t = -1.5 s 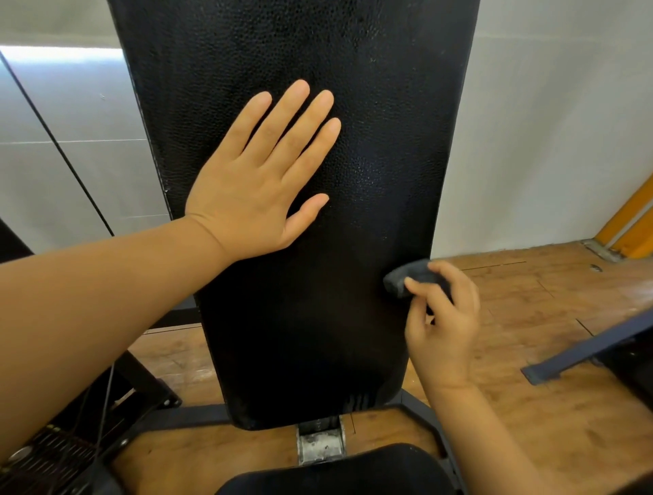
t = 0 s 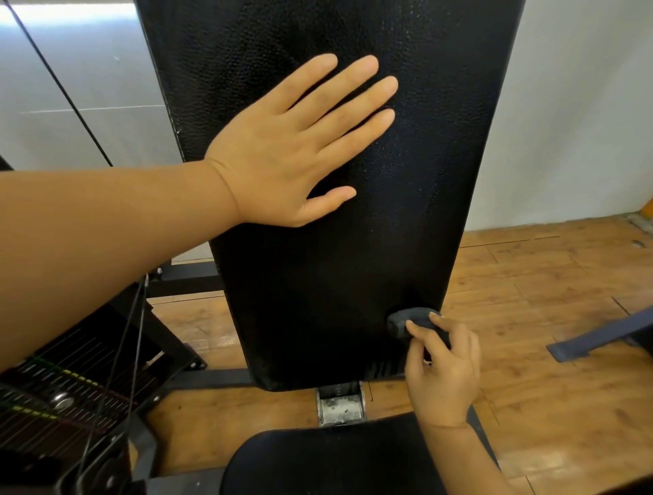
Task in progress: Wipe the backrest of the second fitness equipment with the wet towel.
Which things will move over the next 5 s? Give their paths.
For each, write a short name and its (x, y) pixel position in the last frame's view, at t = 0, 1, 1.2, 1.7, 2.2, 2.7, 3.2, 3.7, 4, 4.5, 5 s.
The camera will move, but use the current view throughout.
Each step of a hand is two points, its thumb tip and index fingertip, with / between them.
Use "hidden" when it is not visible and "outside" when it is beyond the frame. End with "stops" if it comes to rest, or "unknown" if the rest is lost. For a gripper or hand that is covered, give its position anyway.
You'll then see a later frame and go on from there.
dark gray folded towel: (415, 325) (384, 343) (383, 344) (365, 343) (337, 345) (302, 355) (287, 370) (276, 379) (266, 364) (262, 366) (263, 375)
right hand: (423, 333)/(409, 321) (384, 351)/(372, 339) (384, 351)/(371, 342) (367, 350)/(355, 339) (345, 344)/(331, 342) (305, 357)/(295, 351) (286, 378)/(275, 371) (263, 388)/(265, 389) (251, 369)/(252, 368) (260, 373)/(253, 368) (267, 384)/(260, 378)

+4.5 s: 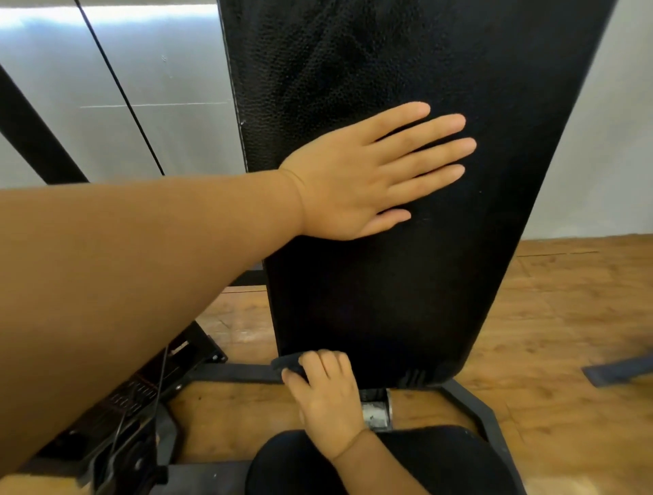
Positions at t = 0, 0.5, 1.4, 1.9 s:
dark gray folded towel: (297, 365) (296, 375) (450, 375) (473, 339)
left hand: (415, 203)/(467, 146) (374, 297)/(419, 256) stops
right hand: (295, 372)/(287, 366) (301, 384)/(293, 377) (446, 401)/(435, 394) (466, 349)/(460, 351)

